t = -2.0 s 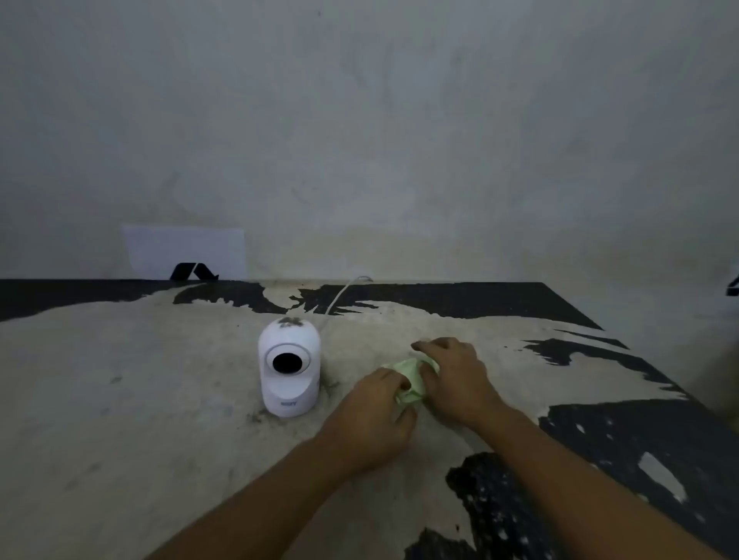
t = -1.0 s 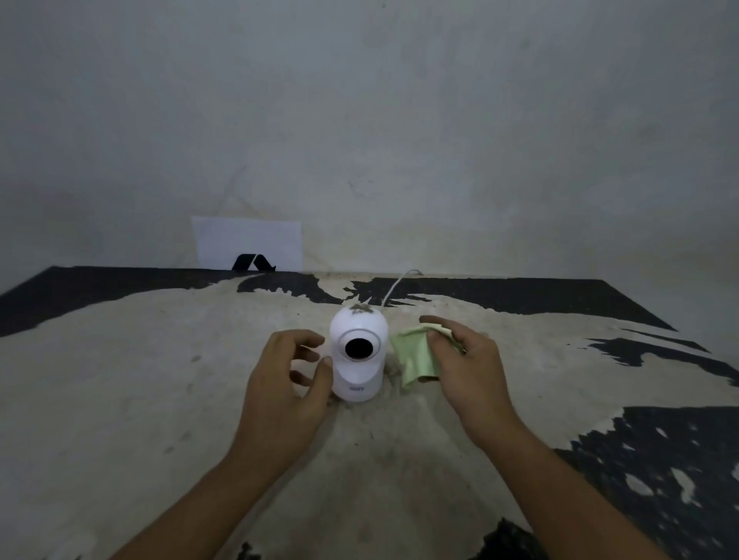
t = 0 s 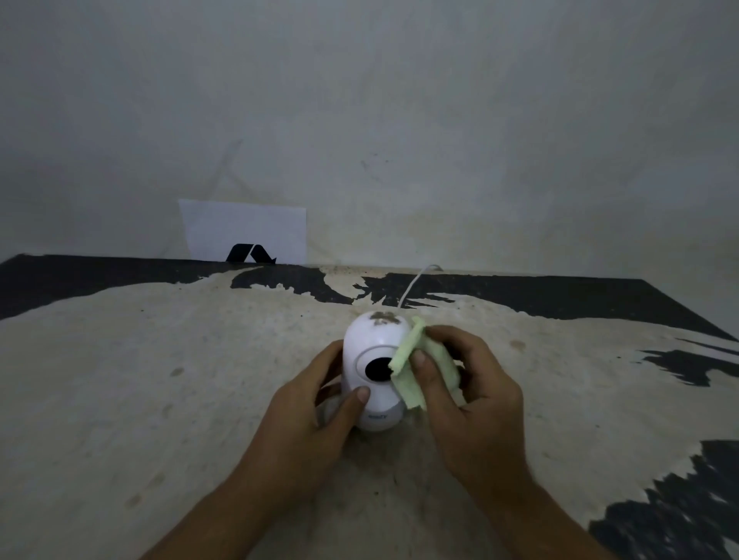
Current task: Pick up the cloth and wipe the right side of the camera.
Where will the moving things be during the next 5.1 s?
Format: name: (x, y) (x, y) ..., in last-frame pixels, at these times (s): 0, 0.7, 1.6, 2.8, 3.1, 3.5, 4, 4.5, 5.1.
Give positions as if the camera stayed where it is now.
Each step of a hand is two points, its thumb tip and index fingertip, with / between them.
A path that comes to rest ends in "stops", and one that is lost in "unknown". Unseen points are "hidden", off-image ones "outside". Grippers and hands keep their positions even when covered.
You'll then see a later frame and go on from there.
light green cloth: (418, 363) (416, 359) (418, 347) (422, 345) (413, 347) (422, 343) (413, 332) (407, 334) (420, 342)
left hand: (376, 393)/(370, 343) (373, 393)/(370, 340) (376, 393)/(371, 341) (375, 393)/(370, 341) (375, 393)/(367, 341) (373, 394)/(364, 339) (372, 395)/(357, 330) (373, 395)/(361, 339) (375, 396)/(367, 339)
right hand: (426, 357)/(427, 329) (429, 355)/(423, 325) (431, 360)/(419, 324) (439, 354)/(422, 318) (426, 353)/(418, 315) (440, 351)/(428, 314) (435, 347)/(422, 312) (423, 346)/(412, 314) (423, 347)/(407, 313)

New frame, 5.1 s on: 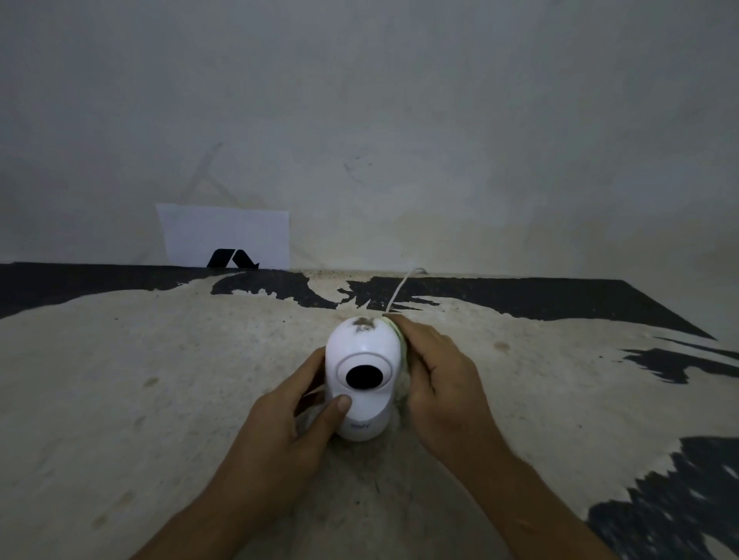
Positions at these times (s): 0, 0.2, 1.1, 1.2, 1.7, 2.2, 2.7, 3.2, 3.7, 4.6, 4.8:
light green cloth: (401, 345) (405, 340) (415, 438) (419, 434) (426, 367) (403, 342) (381, 342) (372, 345) (384, 347) (402, 351) (390, 371)
right hand: (404, 351)/(388, 316) (416, 348)/(398, 319) (403, 411)/(402, 407) (410, 398)/(408, 392) (428, 354)/(420, 334) (416, 355)/(408, 320) (405, 358)/(394, 325) (360, 380)/(339, 355) (372, 376)/(353, 351) (416, 363)/(402, 341) (402, 367)/(392, 333)

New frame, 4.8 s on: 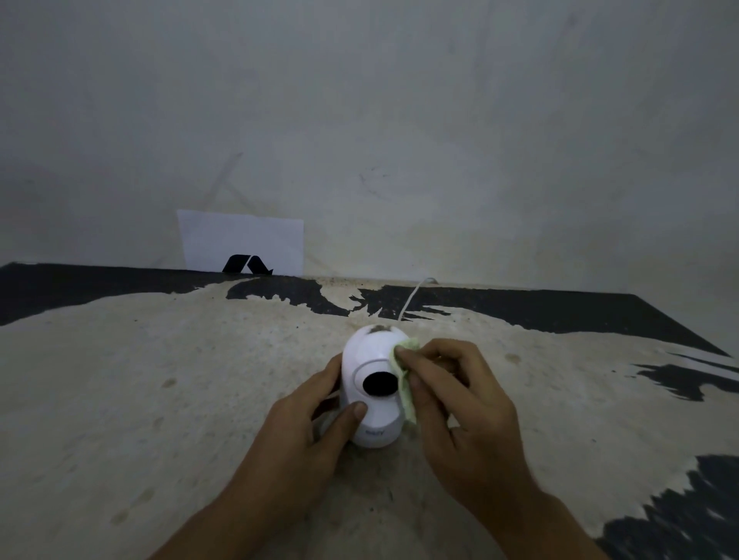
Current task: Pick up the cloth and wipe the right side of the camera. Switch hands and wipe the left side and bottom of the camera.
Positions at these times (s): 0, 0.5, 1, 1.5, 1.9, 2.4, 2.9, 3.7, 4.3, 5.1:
light green cloth: (406, 379) (425, 378) (423, 378) (434, 402) (364, 418) (321, 382) (350, 388) (343, 358) (339, 359) (343, 352)
left hand: (368, 408)/(359, 344) (369, 409)/(362, 346) (370, 408)/(362, 348) (374, 411)/(367, 351) (356, 406)/(360, 369) (325, 369)/(322, 344) (347, 362)/(349, 341) (342, 338)/(348, 321) (343, 329)/(358, 315) (361, 341)/(372, 324)
right hand: (418, 375)/(409, 342) (418, 390)/(410, 365) (420, 396)/(409, 382) (428, 400)/(418, 390) (378, 408)/(379, 389) (404, 384)/(417, 333) (351, 434)/(395, 340) (350, 407)/(399, 346) (343, 425)/(393, 345) (337, 425)/(391, 342)

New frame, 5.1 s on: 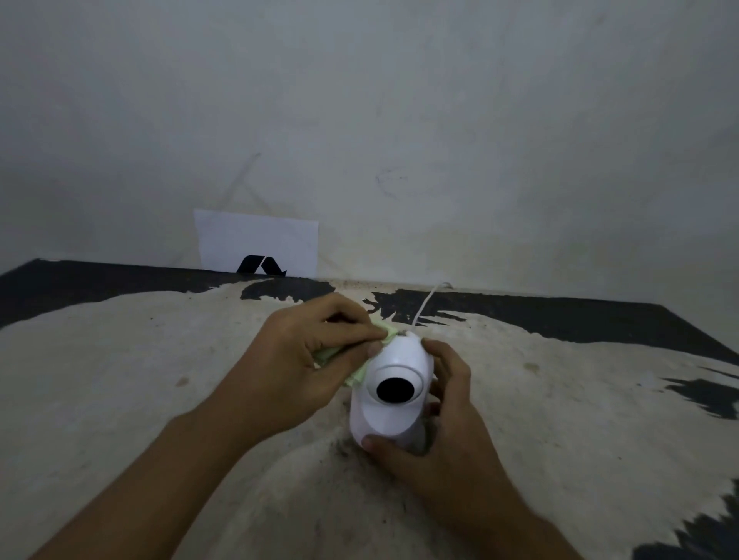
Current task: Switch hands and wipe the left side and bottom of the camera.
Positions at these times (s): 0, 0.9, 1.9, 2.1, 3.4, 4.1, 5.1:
light green cloth: (358, 356) (342, 351) (372, 330) (349, 352) (385, 327) (406, 331) (373, 354)
left hand: (377, 346)/(389, 328) (351, 327)/(368, 317) (363, 325)/(387, 309) (349, 332)/(376, 318) (370, 319)/(386, 309) (390, 320)/(412, 313) (352, 366)/(367, 342)
right hand: (350, 432)/(407, 347) (352, 432)/(405, 347) (353, 423)/(410, 343) (360, 421)/(411, 340) (357, 419)/(412, 332) (357, 435)/(404, 342) (360, 438)/(410, 348)

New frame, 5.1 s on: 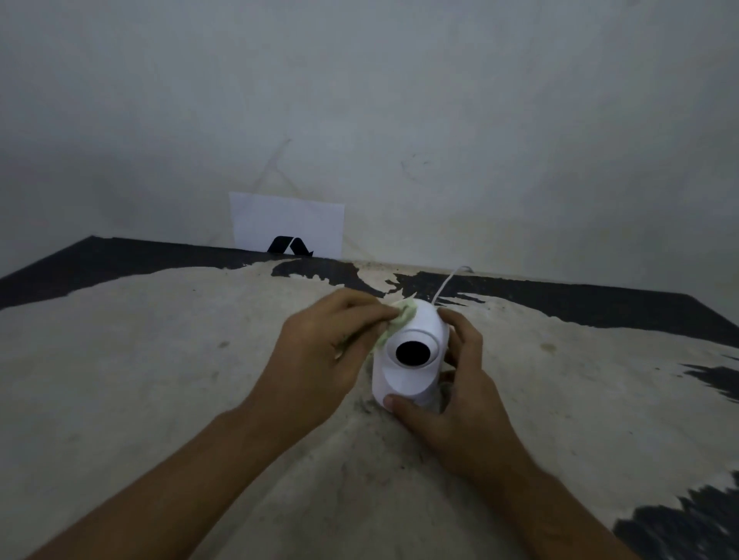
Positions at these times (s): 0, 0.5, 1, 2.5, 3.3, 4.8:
light green cloth: (397, 320) (385, 344) (374, 339) (416, 382) (385, 405) (403, 397)
left hand: (378, 330)/(392, 309) (369, 365)/(380, 345) (363, 351)/(372, 340) (391, 398)/(402, 379) (373, 402)/(382, 391) (394, 392)/(398, 382)
right hand: (383, 396)/(431, 317) (383, 401)/(431, 320) (390, 410)/(434, 317) (387, 403)/(432, 318) stops

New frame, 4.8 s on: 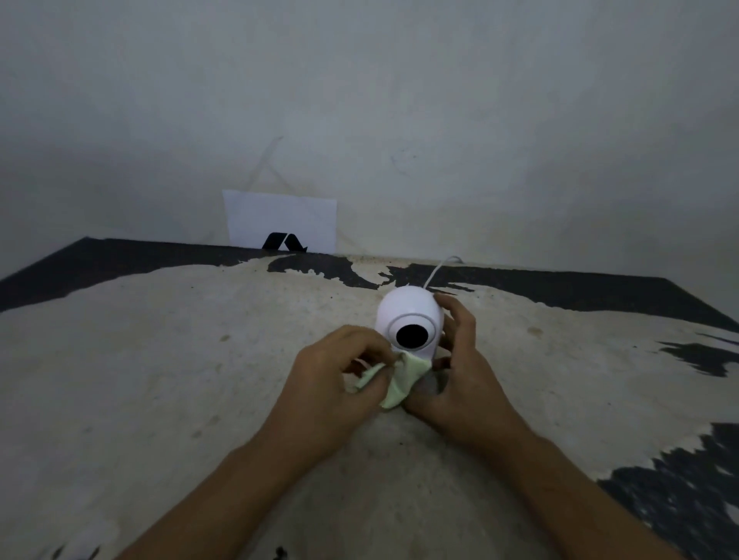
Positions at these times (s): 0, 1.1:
light green cloth: (400, 376) (571, 406)
left hand: (390, 373)/(394, 362) (536, 387)/(572, 372)
right hand: (389, 383)/(430, 299) (589, 400)/(587, 388)

